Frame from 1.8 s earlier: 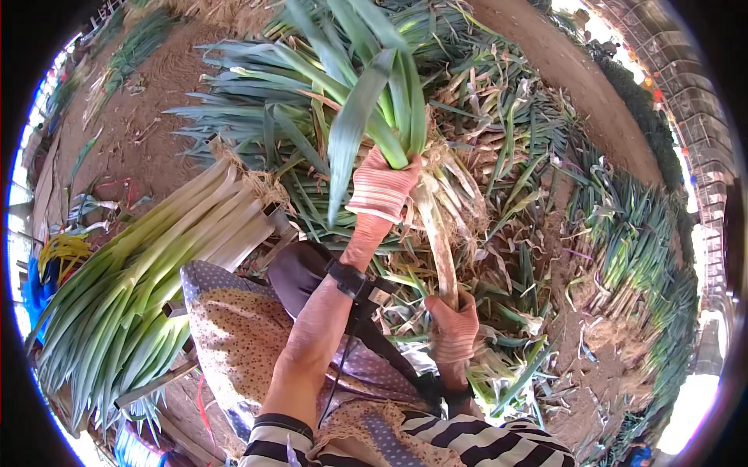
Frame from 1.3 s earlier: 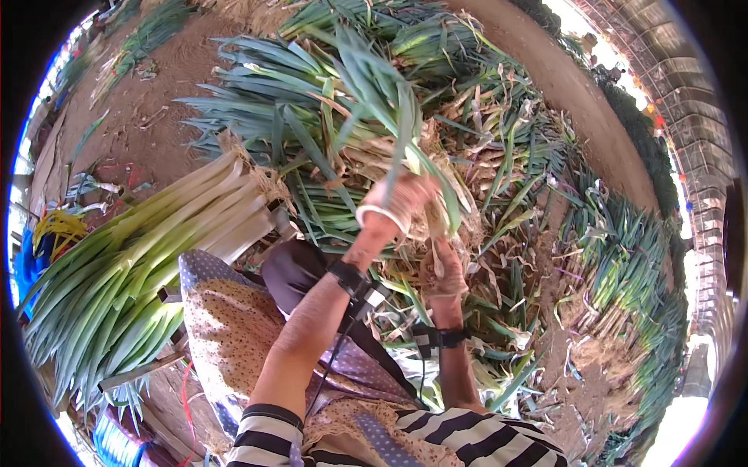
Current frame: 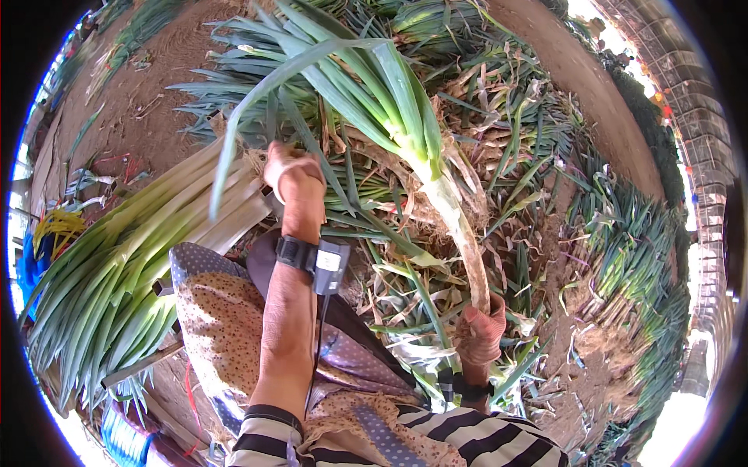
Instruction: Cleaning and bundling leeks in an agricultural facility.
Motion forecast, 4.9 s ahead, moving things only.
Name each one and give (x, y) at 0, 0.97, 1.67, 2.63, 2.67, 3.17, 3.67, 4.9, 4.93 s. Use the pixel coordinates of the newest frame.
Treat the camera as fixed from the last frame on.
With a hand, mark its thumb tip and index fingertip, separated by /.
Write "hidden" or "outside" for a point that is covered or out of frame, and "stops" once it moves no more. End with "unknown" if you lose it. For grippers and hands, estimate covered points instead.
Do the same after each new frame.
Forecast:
leek with broad green leaves: (432, 175) (337, 158) (361, 154) (369, 188) (370, 193) (333, 174) (326, 151) (316, 164) (312, 163)
left hand: (285, 125)/(301, 141) (281, 117)/(311, 114) (309, 127)/(337, 124) (284, 118)/(350, 128) (285, 117)/(351, 129) (260, 126)/(311, 134) (279, 131)/(294, 125) (232, 142)/(313, 115) (228, 143)/(310, 114)
right hand: (469, 308)/(480, 291) (468, 280)/(467, 284) (382, 163)/(402, 149) (387, 196)/(386, 191) (388, 202)/(387, 197) (445, 344)/(444, 342) (450, 265)/(486, 242) (491, 277)/(494, 277) (495, 288)/(500, 289)

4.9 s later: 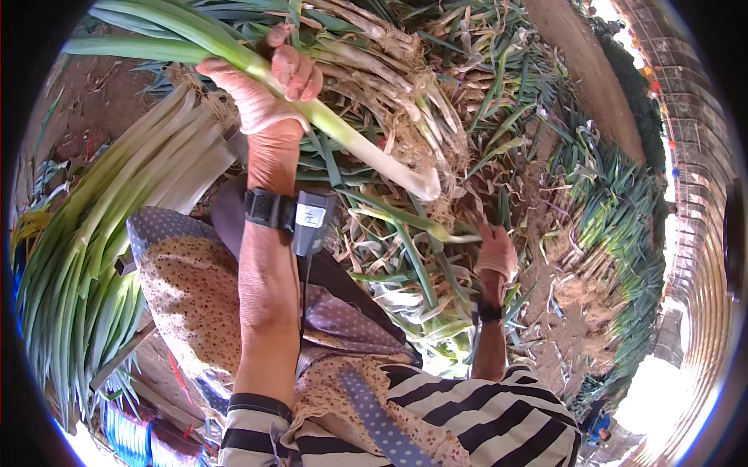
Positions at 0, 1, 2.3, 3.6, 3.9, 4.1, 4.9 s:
leek with broad green leaves: (288, 91) (331, 95) (285, 87) (225, 73) (80, 127) (47, 178) (129, 183)
left hand: (187, 76)/(286, 37) (240, 57)/(358, 36) (246, 45)/(283, 46) (134, 83)/(167, 56) unknown
right hand: (483, 234)/(487, 235) (347, 191)/(336, 175) (398, 209)/(436, 168) (371, 171)/(382, 135) (247, 125)/(243, 82) (174, 116)/(158, 90) (200, 106)/(188, 101)

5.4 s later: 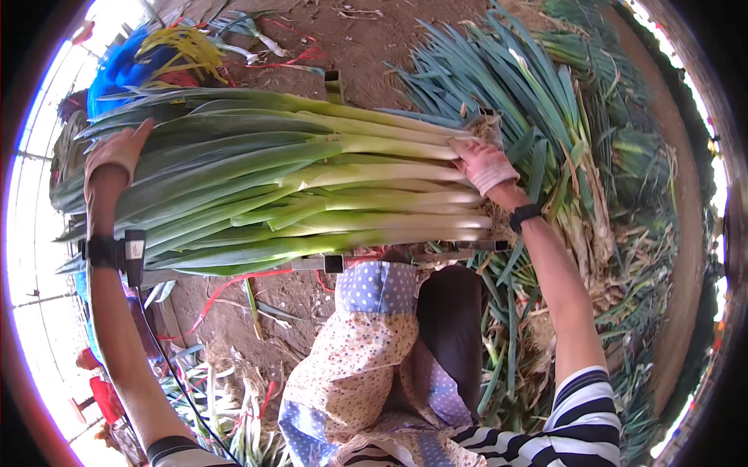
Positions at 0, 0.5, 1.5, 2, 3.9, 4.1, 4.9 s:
leek with broad green leaves: (327, 145) (325, 140) (369, 162) hidden hidden hidden hidden
leek with thick white stalk: hidden hidden hidden (603, 240) (651, 342) (617, 339) (589, 326)
left hand: (130, 148)/(143, 125) (120, 145)/(129, 124) (599, 362)/(587, 349) (580, 233)/(579, 248) (608, 256)/(602, 261) (610, 252)/(617, 269) (604, 277)/(609, 283)
right hand: (457, 162)/(453, 142) (447, 165)/(448, 146) (512, 358)/(514, 352) (580, 272)/(579, 276) (566, 424)/(559, 414) (535, 409)/(535, 400) (576, 300)/(570, 297)

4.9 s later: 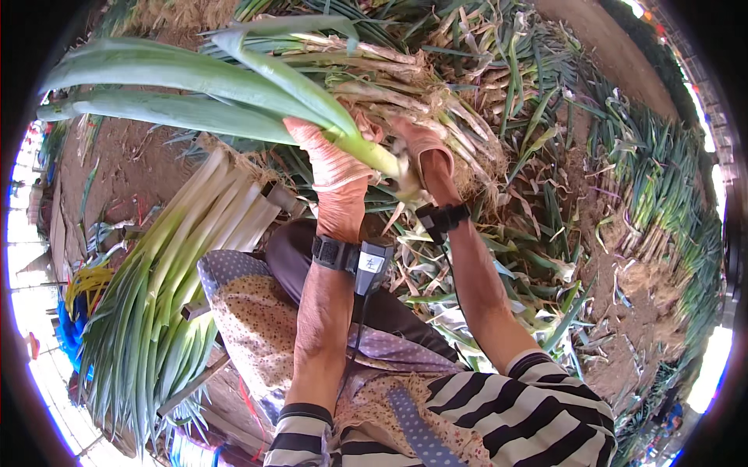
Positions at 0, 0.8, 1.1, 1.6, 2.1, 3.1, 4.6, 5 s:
leek with thick white stalk: (360, 148) (313, 145) (336, 143) (359, 146) (363, 159) (339, 149) (320, 154) (312, 133)
left hand: (281, 122)/(336, 100) (216, 138)/(278, 107) (240, 132)/(301, 108) (282, 129)/(341, 109) (281, 120)/(340, 102) (247, 107)/(309, 102) (261, 112)/(295, 110) (257, 106)/(293, 105)
right hand: (402, 130)/(401, 133) (465, 225)/(471, 227) (494, 236)/(510, 225) (391, 156)/(390, 147) (407, 154)/(409, 142) (451, 231)/(451, 209) (451, 242)/(450, 224) (495, 344)/(492, 323)

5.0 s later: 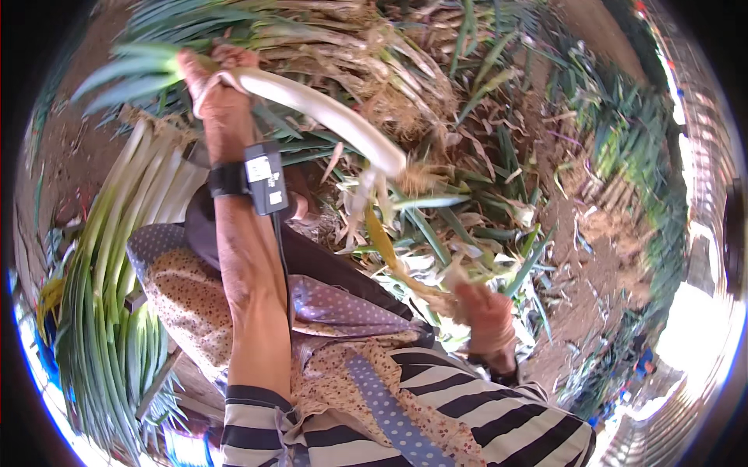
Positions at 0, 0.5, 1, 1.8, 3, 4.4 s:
leek with thick white stalk: (240, 78) (298, 71) (282, 64) (620, 216) hidden hidden
slender leek: hidden hidden hidden hidden outside (314, 30)
left hand: (178, 57)/(217, 50) (213, 46)/(260, 35) (232, 19)/(250, 28) (431, 66)/(433, 90) (275, 57)/(304, 58) (305, 9)/(345, 19)
right hand: (456, 297)/(450, 275) (487, 203)/(426, 166) (512, 228)/(507, 211) (556, 295)/(551, 293) (353, 9)/(360, 2) (440, 238)/(458, 226)

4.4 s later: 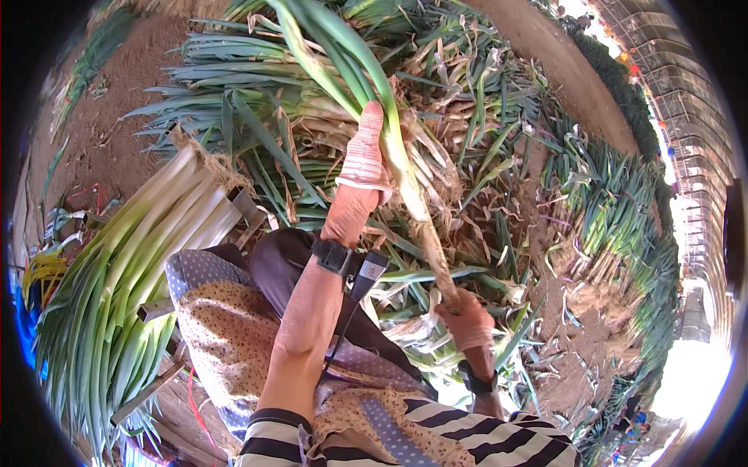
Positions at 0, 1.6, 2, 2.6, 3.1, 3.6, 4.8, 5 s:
slender leek: (392, 134) (344, 125) (384, 73) (385, 100) (353, 98) (393, 61) (342, 138) (327, 145)
left hand: (369, 101)/(395, 115) (324, 102)/(341, 108) (410, 256)/(415, 252) (383, 122)/(388, 121) (343, 109)/(359, 111) (417, 208)/(420, 201) (333, 101)/(364, 121) (311, 101)/(345, 119)
right hand: (443, 308)/(459, 298) (409, 306)/(422, 296) (408, 283)/(418, 273) (405, 279)/(418, 269) (391, 285)/(407, 272) (408, 265)/(413, 253) (446, 258)/(453, 245) (437, 305)/(443, 295)

